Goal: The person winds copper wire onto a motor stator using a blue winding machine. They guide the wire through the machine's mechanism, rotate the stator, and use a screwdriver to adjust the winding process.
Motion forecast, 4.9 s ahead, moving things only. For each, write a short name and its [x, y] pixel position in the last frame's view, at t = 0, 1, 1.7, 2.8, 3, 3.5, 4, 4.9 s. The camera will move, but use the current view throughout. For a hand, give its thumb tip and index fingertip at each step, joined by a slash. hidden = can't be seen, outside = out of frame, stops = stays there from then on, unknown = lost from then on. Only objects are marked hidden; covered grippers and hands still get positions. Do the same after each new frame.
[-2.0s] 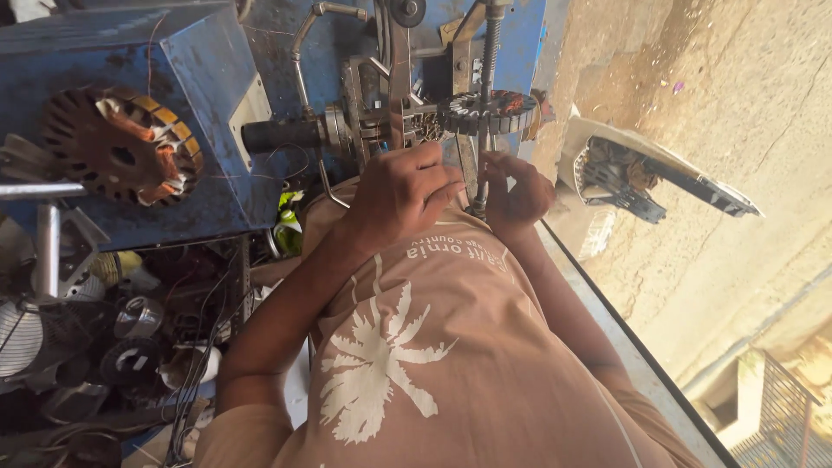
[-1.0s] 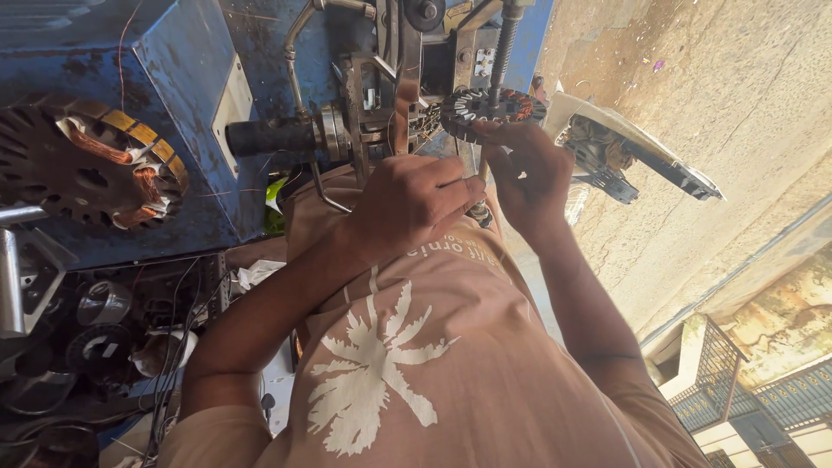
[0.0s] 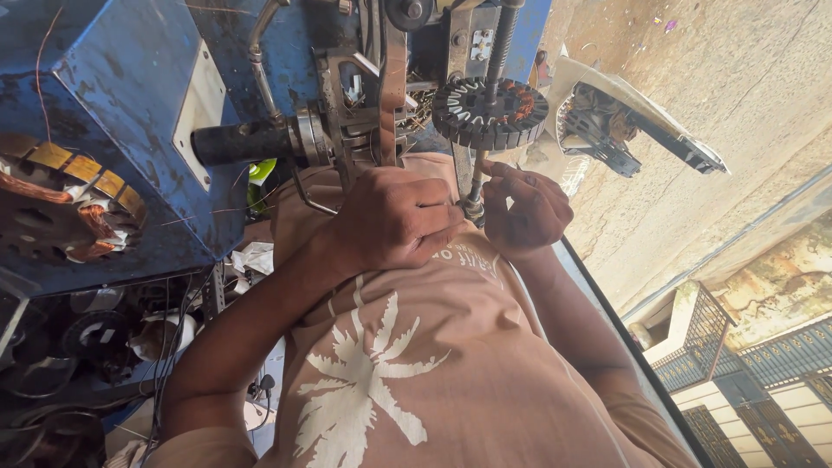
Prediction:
thin copper wire: [456, 172] [458, 166] [465, 135] [480, 128] [483, 96] [482, 28] outside [466, 115]
left hand: [457, 231]/[450, 221] [456, 214]/[459, 207] [437, 187]/[429, 186] [451, 182]/[441, 169] [477, 140]/[460, 131] [506, 11]/outside outside [452, 173]/[460, 152]
right hand: [492, 173]/[502, 182] [505, 122]/[501, 106] [505, 76]/[505, 58] [477, 133]/[491, 120] [472, 118]/[479, 111] [475, 69]/[472, 75] [530, 25]/[490, 34] [521, 24]/[486, 41]

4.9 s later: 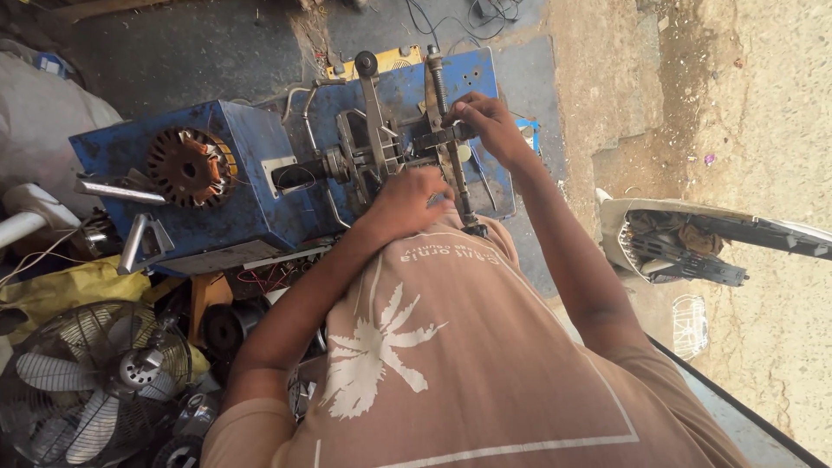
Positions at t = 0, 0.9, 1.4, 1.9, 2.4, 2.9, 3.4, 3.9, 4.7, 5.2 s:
thin copper wire: [446, 166] [460, 128] [444, 106] [452, 148] [443, 164] [459, 126] [447, 110] [446, 146] [449, 168] [456, 127]
left hand: [444, 206]/[449, 193] [472, 113]/[459, 103] [426, 84]/[423, 87] [459, 184]/[459, 156] [433, 185]/[431, 189] [467, 113]/[454, 106] [436, 82]/[431, 83] [450, 185]/[452, 166] [440, 183]/[434, 187] [462, 109]/[451, 102]
right hand: [462, 106]/[450, 124] [463, 149]/[462, 150] [475, 116]/[460, 121] [457, 113]/[453, 125] [459, 152]/[460, 143] [463, 149]/[464, 151] [475, 126]/[464, 123] [445, 117]/[454, 124] [462, 174]/[464, 161] [463, 152]/[462, 156]

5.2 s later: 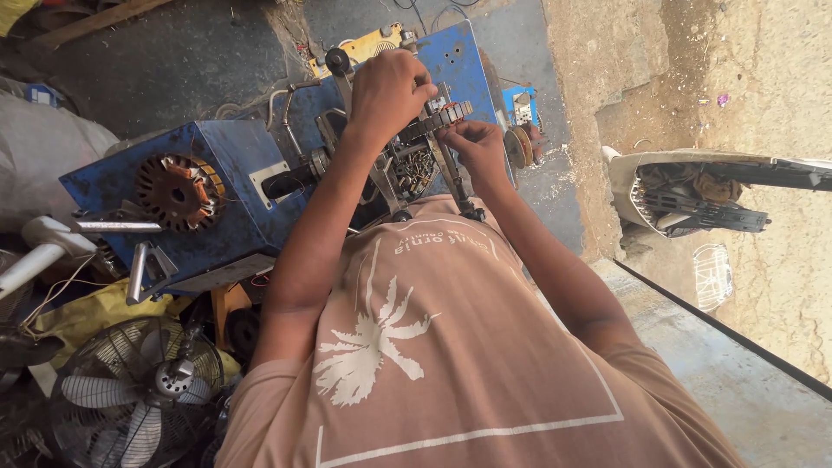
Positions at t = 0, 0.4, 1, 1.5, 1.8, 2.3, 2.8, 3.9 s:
thin copper wire: [434, 110] [422, 92] [436, 134] [440, 138] [434, 149] [443, 109] [419, 95] [434, 149]
left hand: [438, 92]/[425, 86] [402, 58]/[396, 66] [451, 168]/[446, 151] [455, 157]/[457, 152] [444, 186]/[442, 183] [439, 90]/[434, 94] [410, 75]/[399, 78] [441, 178]/[436, 177]
right hand: [446, 135]/[445, 139] [447, 131]/[451, 137] [436, 98]/[432, 109] [434, 93]/[432, 107] [445, 118]/[438, 106] [449, 136]/[448, 137] [464, 117]/[458, 116] [449, 135]/[442, 126]

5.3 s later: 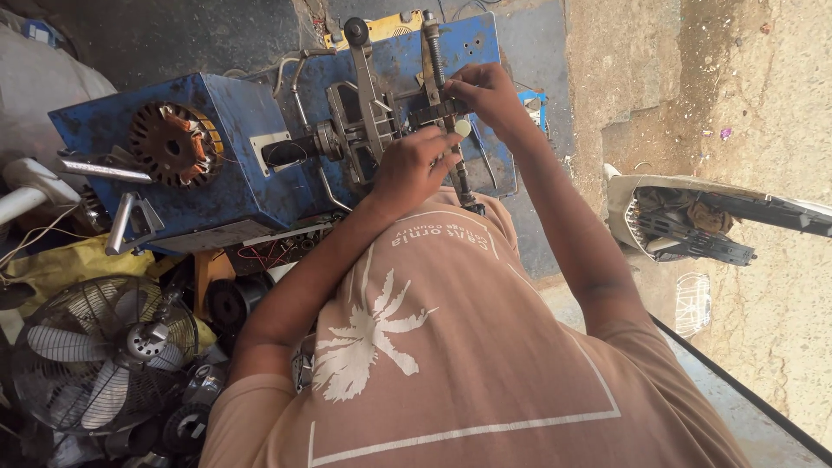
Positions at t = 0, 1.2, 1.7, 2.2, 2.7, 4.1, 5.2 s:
thin copper wire: [451, 122] [453, 110] [434, 90] [449, 119] [450, 117] [448, 140] [445, 114]
left hand: [457, 161]/[459, 141] [446, 105]/[438, 109] [427, 66]/[415, 65] [458, 157]/[459, 144] [442, 121]/[439, 122] [439, 156]/[438, 160] [451, 150]/[451, 127]
right hand: [449, 84]/[448, 94] [454, 131]/[456, 126] [468, 103]/[462, 102] [449, 88]/[448, 94] [453, 131]/[456, 123] [456, 153]/[457, 137] [444, 83]/[446, 93]

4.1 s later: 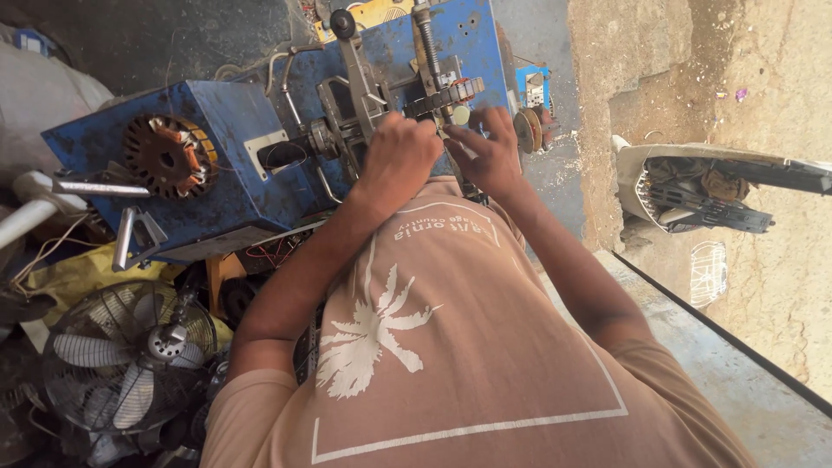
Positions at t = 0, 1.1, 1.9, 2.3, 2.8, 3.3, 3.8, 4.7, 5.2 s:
thin copper wire: [441, 127] [437, 100] [454, 90] [432, 74] [443, 116] [455, 89] [425, 66] [451, 113] [433, 72]
left hand: [433, 145]/[432, 150] [444, 140]/[442, 114] [448, 69]/[438, 73] [425, 51]/[412, 51] [450, 159]/[444, 154] [459, 62]/[446, 61] [405, 26]/[400, 38] [444, 114]/[439, 118] [423, 44]/[413, 45]
right hand: [451, 140]/[451, 124] [434, 66]/[438, 76] [458, 114]/[461, 117] [460, 75]/[452, 82] [454, 74]/[461, 68] [457, 117]/[456, 119] [469, 89]/[465, 86] [455, 132]/[458, 125] [463, 88]/[459, 88]

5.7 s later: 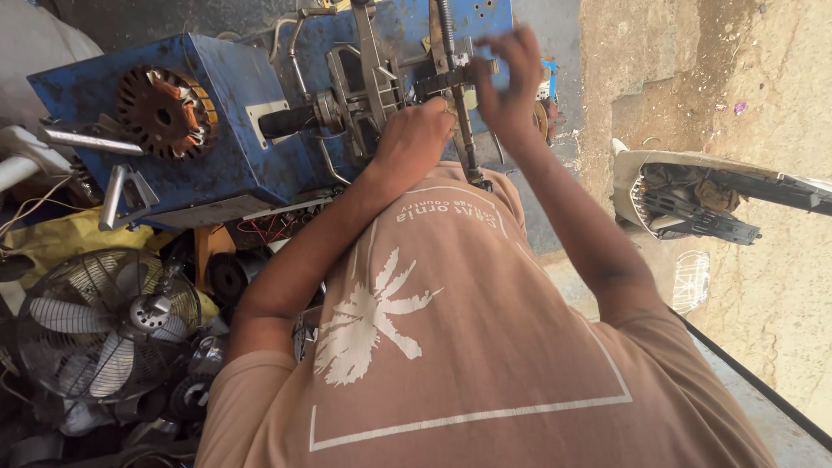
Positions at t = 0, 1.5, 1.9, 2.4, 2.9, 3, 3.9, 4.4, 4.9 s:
thin copper wire: [451, 101] [455, 103] [456, 116] [455, 104] [452, 65] [453, 60] [444, 115] [463, 75] [441, 48]
left hand: [451, 131]/[447, 132] [453, 140]/[458, 126] [458, 153]/[450, 151] [448, 103]/[443, 105] [444, 33]/[433, 33] [428, 24]/[423, 28] [441, 142]/[435, 146] [465, 48]/[455, 40] [433, 14]/[419, 7]
right hand: [471, 57]/[477, 60] [456, 55]/[463, 71] [459, 56]/[455, 70] [459, 117]/[466, 106] [464, 104]/[467, 111] [471, 101]/[476, 106] [463, 123]/[462, 107] [470, 101]/[468, 100] [486, 97]/[486, 86]

